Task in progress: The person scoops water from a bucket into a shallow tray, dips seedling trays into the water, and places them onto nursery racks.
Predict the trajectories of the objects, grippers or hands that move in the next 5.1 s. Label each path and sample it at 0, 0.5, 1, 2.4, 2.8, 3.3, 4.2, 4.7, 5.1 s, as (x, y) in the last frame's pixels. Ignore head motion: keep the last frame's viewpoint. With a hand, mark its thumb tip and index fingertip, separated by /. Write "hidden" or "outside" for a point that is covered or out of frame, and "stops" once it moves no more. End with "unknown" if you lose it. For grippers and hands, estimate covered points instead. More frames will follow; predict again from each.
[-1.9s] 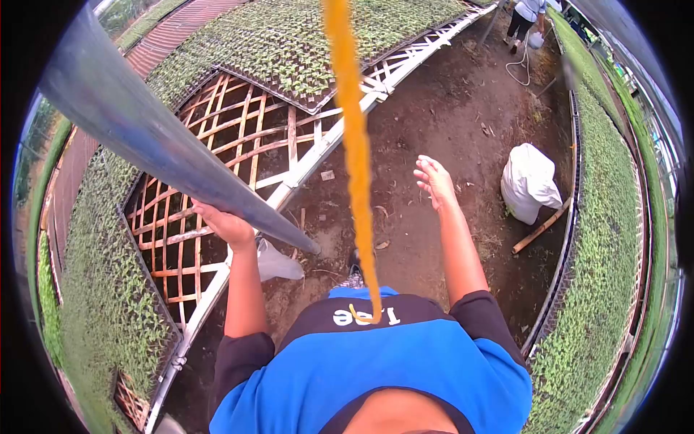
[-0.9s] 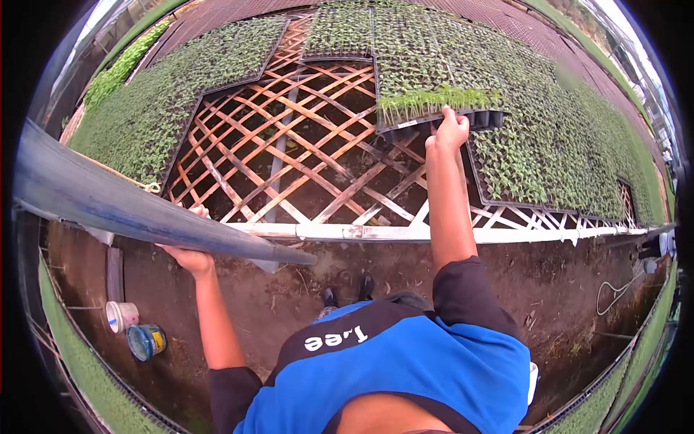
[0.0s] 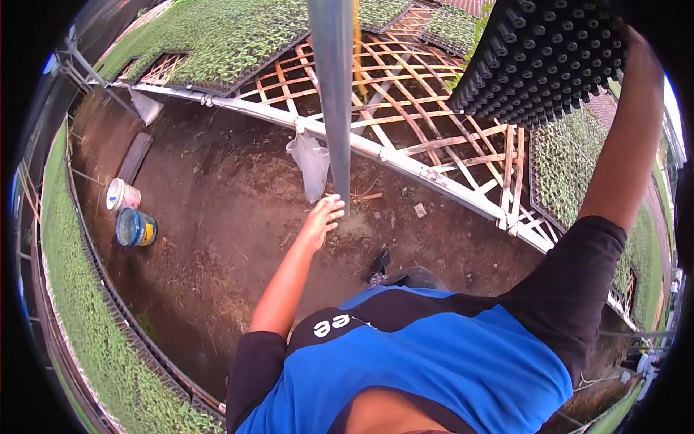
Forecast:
black seedling tray: (542, 60) (331, 170) (169, 242) (92, 139) (86, 139) (81, 135) (110, 150) (119, 158) (119, 158)
left hand: (330, 200)/(336, 198) (271, 308)/(288, 302) (154, 315)/(154, 300) (99, 179)/(99, 180) (95, 175)/(94, 177) (90, 161)/(89, 165) (113, 174)/(112, 176) (120, 184)/(119, 186) (119, 187)/(120, 188)
right hand: (609, 31)/(612, 38) outside (128, 91)/(136, 81) (98, 107)/(100, 106) (94, 114)/(95, 114) (94, 118)/(95, 116) (131, 136)/(132, 134) (142, 136)/(143, 135) (143, 134)/(144, 134)

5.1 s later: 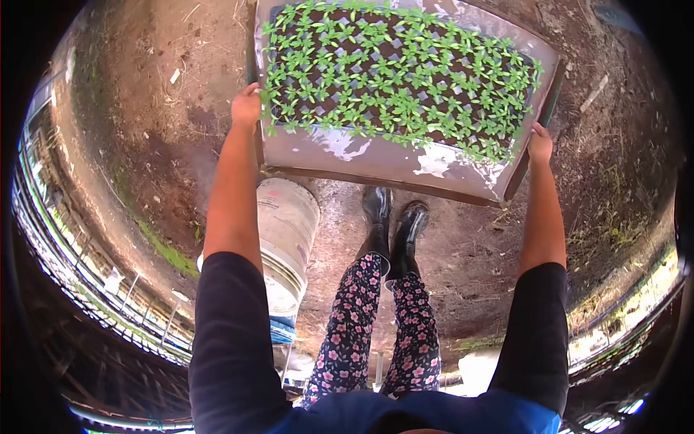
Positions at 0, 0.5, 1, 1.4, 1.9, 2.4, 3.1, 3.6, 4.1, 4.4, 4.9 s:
black seedling tray: (399, 78) (405, 78) (401, 78) (397, 76) (398, 79) (415, 90) hidden outside (387, 433) outside outside
left hand: (258, 90)/(257, 86) (266, 83)/(266, 79) (253, 68)/(251, 73) (254, 59)/(264, 70) (256, 67)/(257, 68) (286, 80)/(272, 92) unknown
right hand: (532, 129)/(533, 123) (529, 122)/(529, 117) (530, 125)/(529, 116) (526, 122)/(523, 113) (531, 119)/(530, 117) (531, 121)/(534, 133) unknown

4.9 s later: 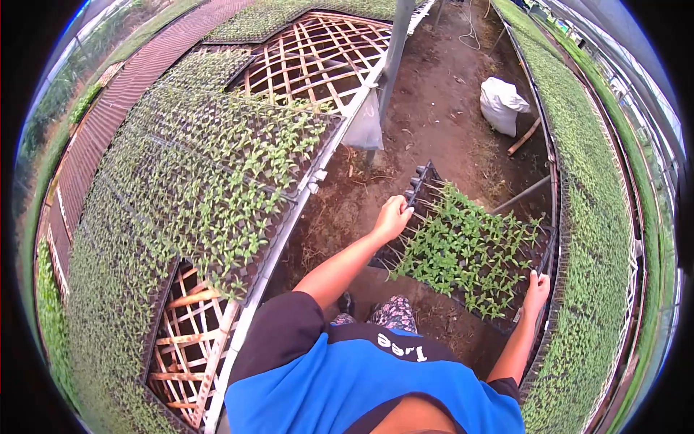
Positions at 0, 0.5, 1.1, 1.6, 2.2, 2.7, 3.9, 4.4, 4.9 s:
black seedling tray: (466, 247) (410, 84) (309, 77) (305, 84) (302, 83) stops
left hand: (411, 210)/(403, 208) (349, 42)/(339, 42) (257, 38)/(250, 40) (242, 66)/(240, 65) (242, 47)/(238, 46) (379, 9)/(378, 13) (395, 15)/(388, 16) (400, 16)/(396, 19) (409, 17)/(398, 20)
right hand: (536, 271)/(538, 283) (489, 89)/(493, 96) (367, 64)/(372, 66) (365, 79)/(369, 80) (360, 93)/(361, 96) (480, 107)/(478, 110) (375, 15)/(374, 17) (280, 29)/(277, 32) (275, 26)/(275, 30)

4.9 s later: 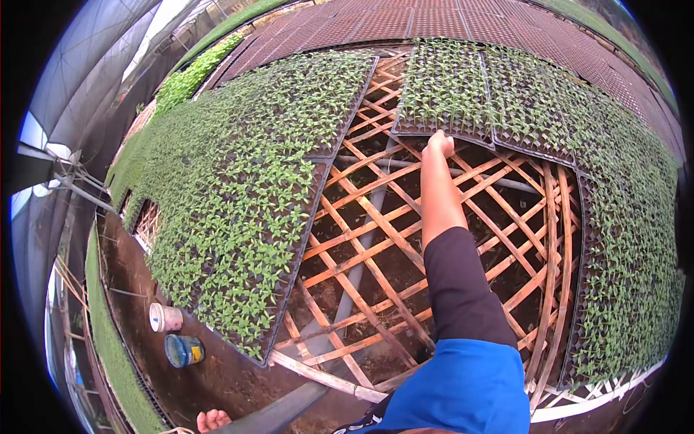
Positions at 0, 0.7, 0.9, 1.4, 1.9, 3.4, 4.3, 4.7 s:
black seedling tray: (445, 92) (437, 95) (441, 94) (463, 136) (589, 334) (166, 419) (126, 337) (118, 306)
left hand: (205, 432)/(201, 411) outside/(202, 415) outside/(199, 416) outside/(206, 422) (288, 412)/(296, 412) (181, 433)/(182, 431) (136, 365)/(136, 366) (122, 332)/(122, 333)
right hand: (441, 132)/(441, 136) (435, 60)/(433, 68) (446, 38)/(442, 52) outside unknown

